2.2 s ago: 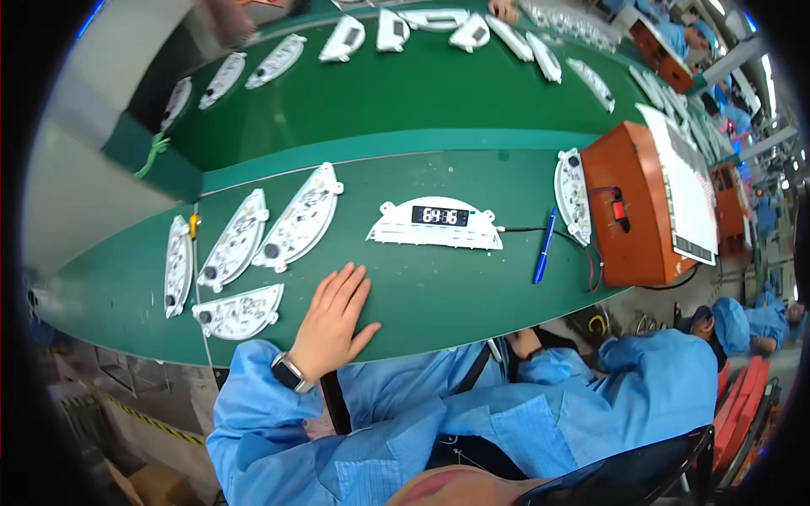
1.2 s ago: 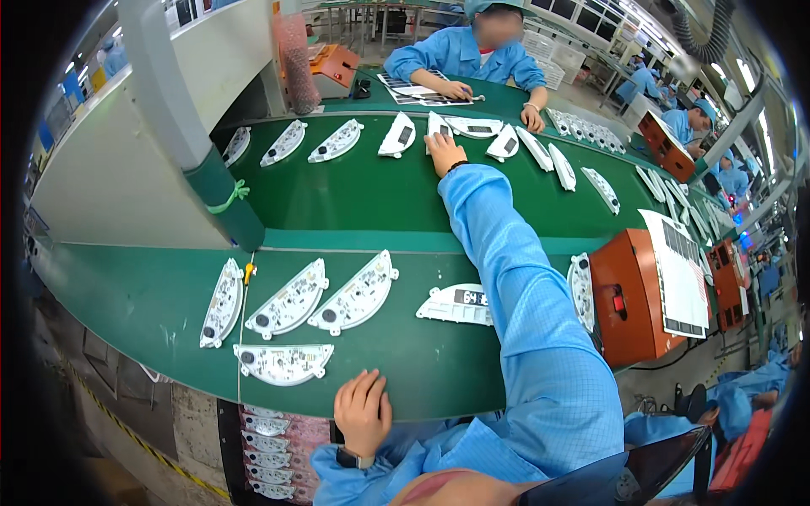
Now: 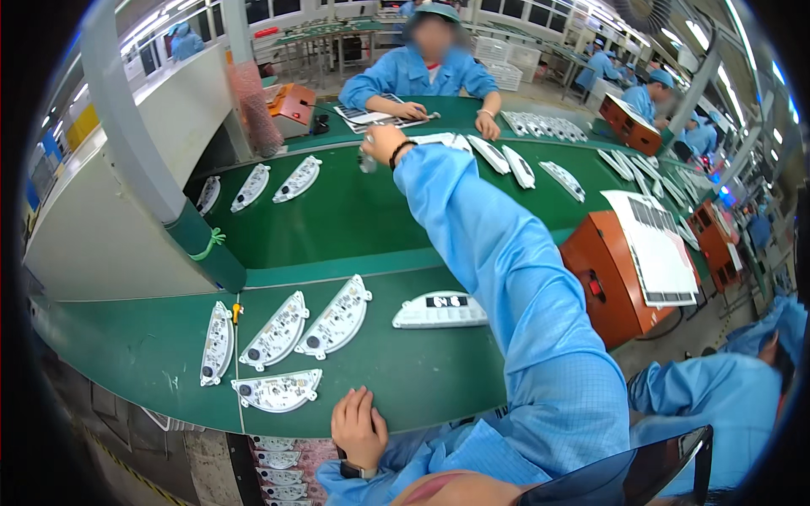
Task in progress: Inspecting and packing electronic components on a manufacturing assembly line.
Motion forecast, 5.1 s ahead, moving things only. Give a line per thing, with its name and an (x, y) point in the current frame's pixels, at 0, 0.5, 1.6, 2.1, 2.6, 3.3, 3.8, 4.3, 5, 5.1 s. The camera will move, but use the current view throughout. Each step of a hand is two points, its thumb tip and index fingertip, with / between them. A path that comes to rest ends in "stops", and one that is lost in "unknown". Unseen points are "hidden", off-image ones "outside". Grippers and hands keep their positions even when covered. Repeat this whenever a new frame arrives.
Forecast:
white half-moon display module: (368, 157) (387, 434) (320, 495) (321, 442) (327, 435) (323, 439) stops
white half-moon display module: (409, 250) (456, 471) (406, 504) (389, 493) (382, 488) (377, 488) (375, 486) (372, 486) stops
left hand: (373, 413)/(370, 397) (347, 426)/(348, 405) (322, 498)/(324, 495) (335, 439)/(329, 435) (346, 432)/(351, 438) (332, 437)/(344, 437) (331, 436)/(340, 437) (333, 438)/(345, 444) (302, 462)/(280, 457) unknown
right hand: (364, 144)/(369, 139) (427, 448)/(412, 432) (416, 472)/(406, 474) (405, 467)/(399, 467) (399, 465)/(393, 466) (392, 466)/(388, 468) (392, 467)/(388, 468) unknown

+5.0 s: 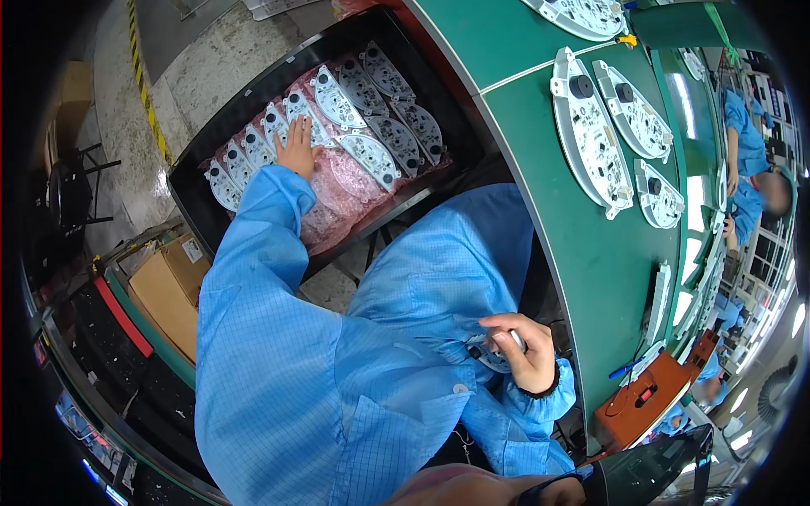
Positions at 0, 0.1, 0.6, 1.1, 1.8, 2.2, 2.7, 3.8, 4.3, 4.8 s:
white half-moon display module: (495, 350) (495, 348) (489, 346) (645, 397) hidden (494, 366) (328, 184) (342, 171) (297, 181) (297, 181)
right hand: (496, 332)/(486, 322) (495, 331)/(486, 321) (490, 330)/(480, 320) (672, 381)/(662, 359) (603, 399)/(591, 387) (458, 236)/(445, 216) (367, 171)/(376, 154) (378, 210)/(394, 204) (333, 228)/(344, 211) (606, 414)/(627, 388)

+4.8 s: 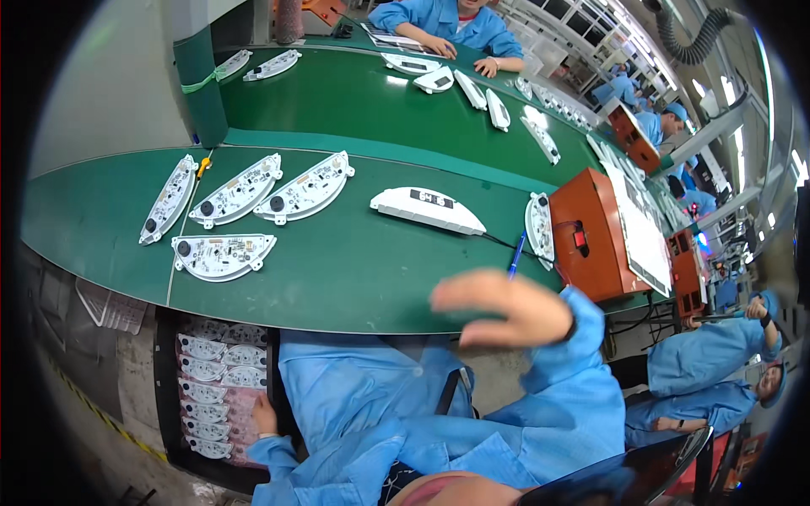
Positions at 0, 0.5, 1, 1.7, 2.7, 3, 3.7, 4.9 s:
white half-moon display module: (470, 89) (470, 89) (470, 89) (469, 68) (370, 151) (353, 144) (329, 167) (272, 179)
white half-moon display module: (497, 110) (497, 110) (495, 85) (494, 79) (469, 51) (390, 99) (352, 129) (302, 145)
white half-moon display module: (409, 63) (409, 63) (409, 63) (409, 63) (409, 63) (409, 63) (409, 63) (486, 18)
white half-moon display module: (434, 80) (434, 80) (434, 80) (434, 80) (434, 80) (434, 80) (422, 83) (466, 62)
left hand: (264, 393)/(263, 395) (201, 390)/(184, 383) (379, 193)/(399, 162) (418, 227)/(444, 204) (319, 133)/(341, 126) (298, 136)/(323, 124) (282, 150)/(309, 141) (234, 140)/(270, 119)
right hand: (467, 339)/(446, 303) (468, 130)/(484, 108) (468, 110)/(470, 107) (467, 96)/(473, 93) (463, 86)/(448, 97) (401, 111)/(388, 133) (372, 82)/(377, 80) (479, 24)/(476, 23)

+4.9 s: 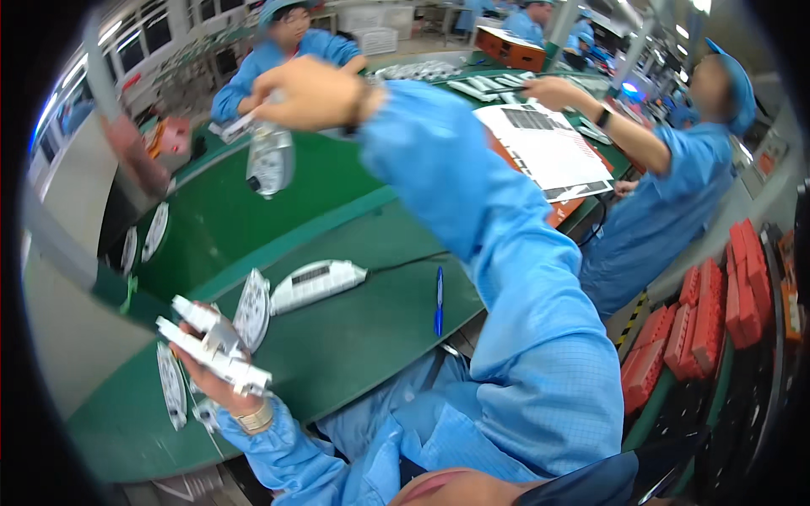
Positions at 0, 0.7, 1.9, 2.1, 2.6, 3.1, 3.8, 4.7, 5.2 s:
white half-moon display module: (213, 358) outside (302, 465) (299, 457) (338, 497) (348, 499) (338, 493) (338, 472) (341, 480)
white half-moon display module: (210, 326) outside (288, 459) (286, 449) (294, 458) stops
white half-moon display module: (247, 121) (437, 396) (343, 434) (348, 439) (348, 441) (349, 441) (352, 434) (345, 419) (346, 423)
white half-moon display module: (270, 159) hidden (376, 420) (379, 422) (377, 421) (381, 420) (377, 411) (380, 398) (378, 403)
left hand: (174, 344)/(182, 308) outside (298, 482)/(293, 472) (293, 473)/(288, 462) outside/(334, 504) outside (351, 495)/(344, 492) (348, 469)/(346, 466) (352, 476)/(351, 473)
right hand: (255, 118)/(258, 110) (415, 398)/(416, 381) (345, 425)/(339, 420) (350, 428)/(343, 425) (350, 430)/(344, 427) (352, 429)/(346, 426) (348, 419)/(340, 416) (347, 402)/(342, 403) (347, 407)/(342, 407)

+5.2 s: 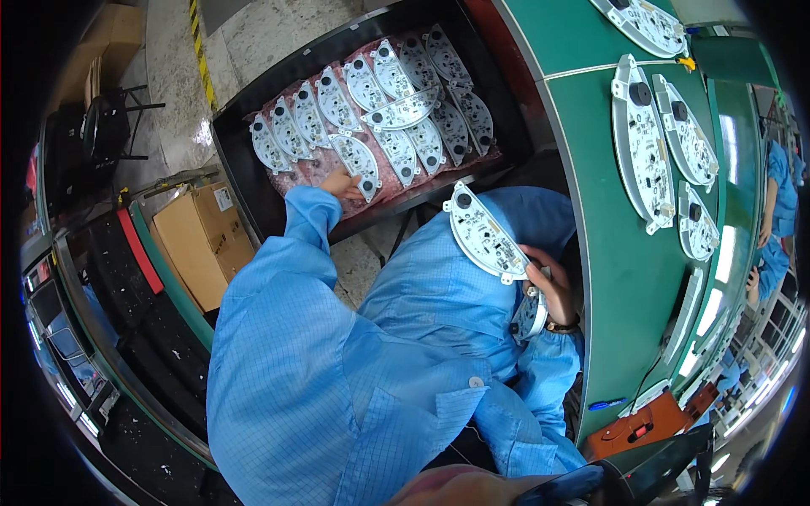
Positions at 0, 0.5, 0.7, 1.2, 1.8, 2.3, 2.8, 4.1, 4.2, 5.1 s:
white half-moon display module: (401, 113) (401, 113) (401, 113) (410, 109) (339, 175) (337, 168) (341, 168) stops
white half-moon display module: (485, 234) (484, 233) (484, 234) (481, 229) (480, 229) (479, 228) (479, 229) (320, 189) stops
white half-moon display module: (529, 314) (528, 312) (527, 312) (531, 302) (531, 304) (530, 303) (531, 303) (509, 279) (510, 277) (447, 259)
left hand: (361, 178)/(364, 173) (375, 174)/(376, 172) (371, 174)/(365, 166) (406, 132)/(397, 92) (355, 172)/(335, 176) (360, 168)/(332, 172) (361, 188)/(341, 174) (312, 183)/(319, 181) (313, 182)/(320, 180) (448, 275)/(466, 245)
right hand: (529, 268)/(520, 249) (527, 263)/(517, 247) (528, 262)/(518, 246) (527, 250)/(514, 239) (528, 248)/(514, 238) (528, 247)/(514, 237) (529, 249)/(515, 237) (492, 216)/(476, 224) (493, 216)/(477, 224) (457, 183)/(431, 187)

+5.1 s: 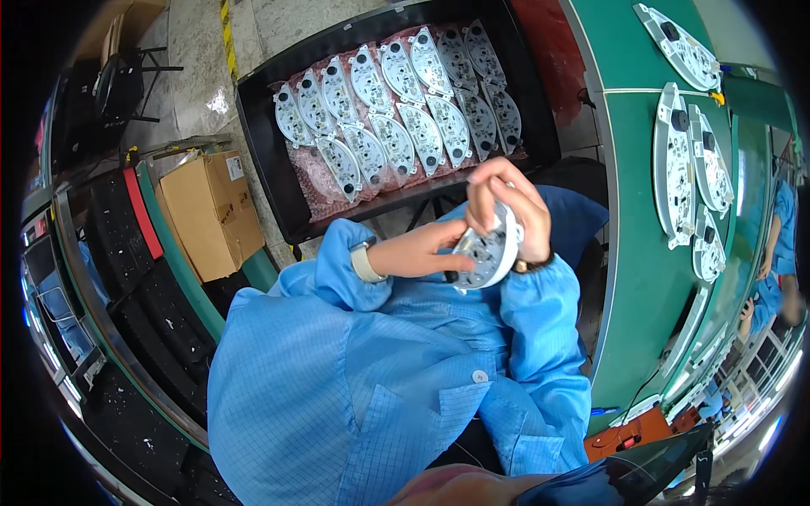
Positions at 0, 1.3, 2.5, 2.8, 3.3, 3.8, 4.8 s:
white half-moon display module: (486, 250) (310, 173) (303, 167) (303, 167) (303, 167) (303, 167) hidden
left hand: (474, 268)/(492, 240) (329, 173)/(295, 175) (397, 127)/(371, 99) (501, 64)/(501, 36) (557, 25)/(557, 18) (552, 82)/(574, 64) (382, 218)/(381, 137)
right hand: (500, 177)/(474, 178) (468, 173)/(466, 167) (472, 268)/(485, 242) (512, 276)/(512, 258) (514, 263)/(513, 244) (520, 243)/(520, 230) (423, 182)/(436, 162)

